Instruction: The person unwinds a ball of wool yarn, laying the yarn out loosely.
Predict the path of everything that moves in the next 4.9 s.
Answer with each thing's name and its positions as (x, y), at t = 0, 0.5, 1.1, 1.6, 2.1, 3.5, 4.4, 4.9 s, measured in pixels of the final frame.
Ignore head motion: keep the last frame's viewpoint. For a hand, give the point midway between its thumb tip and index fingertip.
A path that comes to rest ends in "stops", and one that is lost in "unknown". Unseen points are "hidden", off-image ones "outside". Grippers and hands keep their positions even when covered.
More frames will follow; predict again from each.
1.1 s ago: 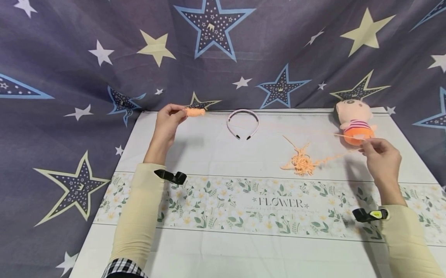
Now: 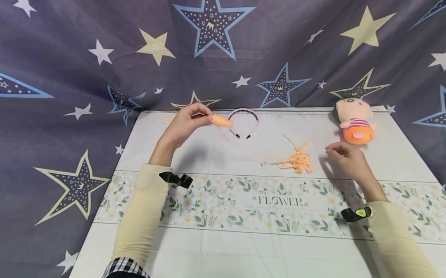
orange wool yarn bundle: (221, 121) (232, 125) (236, 128) (224, 121) (222, 119) (208, 116) (219, 116) (225, 118)
left hand: (208, 118) (218, 122) (223, 123) (211, 119) (208, 117) (194, 114) (205, 114) (211, 115)
right hand: (322, 149) (280, 134) (231, 137) (257, 140) (285, 131) (347, 141) (312, 150) (291, 141)

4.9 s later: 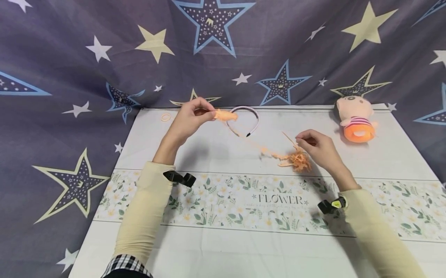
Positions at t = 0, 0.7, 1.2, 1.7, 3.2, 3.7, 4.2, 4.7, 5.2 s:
orange wool yarn bundle: (225, 116) (233, 118) (228, 118) (223, 117) (220, 123) (216, 113) (211, 112) (211, 112) (219, 113)
left hand: (211, 113) (218, 115) (213, 115) (208, 114) (207, 118) (201, 111) (195, 110) (197, 109) (205, 111)
right hand: (291, 139) (230, 137) (246, 131) (277, 127) (329, 133) (331, 136) (355, 135) (344, 145) (318, 148)

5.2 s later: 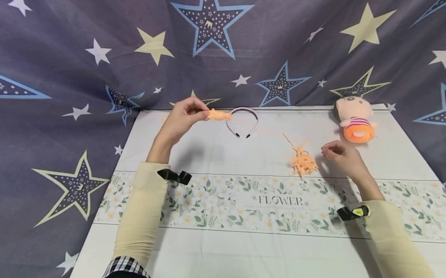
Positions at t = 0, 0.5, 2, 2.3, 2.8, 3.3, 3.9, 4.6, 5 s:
orange wool yarn bundle: (219, 115) (225, 118) (227, 120) (222, 118) (215, 116) (213, 116) (212, 115) (219, 118) (222, 119)
left hand: (205, 113) (211, 116) (213, 117) (208, 115) (200, 114) (198, 114) (197, 113) (205, 115) (208, 116)
right hand: (318, 149) (281, 136) (270, 126) (280, 127) (311, 130) (335, 139) (328, 150) (309, 147) (280, 134)

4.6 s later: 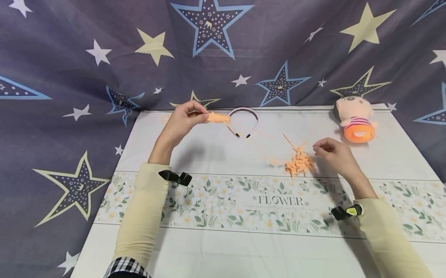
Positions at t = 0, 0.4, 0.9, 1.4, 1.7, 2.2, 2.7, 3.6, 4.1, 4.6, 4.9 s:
right hand: (309, 147) (280, 134) (236, 131) (236, 130) (253, 123) (274, 126) (301, 125) (337, 132) (345, 138) (324, 149) (316, 149)

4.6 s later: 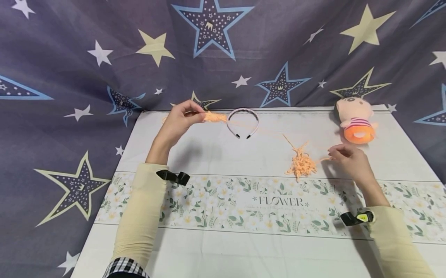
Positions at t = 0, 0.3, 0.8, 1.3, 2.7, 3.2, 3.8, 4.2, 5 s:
right hand: (325, 150) (317, 150) (286, 133) (240, 131) (269, 121) (299, 125) (335, 132) (350, 138) (316, 147)

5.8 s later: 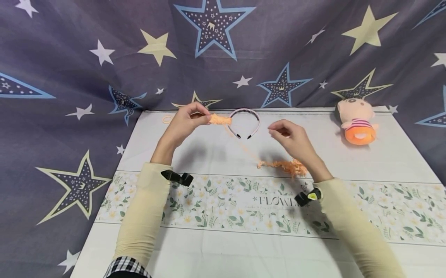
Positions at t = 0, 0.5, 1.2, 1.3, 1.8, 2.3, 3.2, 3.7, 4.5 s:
orange wool yarn bundle: (220, 120) (222, 120) (221, 121) (220, 120) (218, 119) (215, 119) (211, 118) (211, 118) (215, 119)
left hand: (206, 117) (207, 117) (207, 118) (206, 118) (204, 117) (201, 117) (198, 116) (197, 115) (201, 117)
right hand: (265, 130) (226, 132) (249, 121) (255, 120) (283, 119) (312, 122) (359, 127) (356, 137) (309, 146)

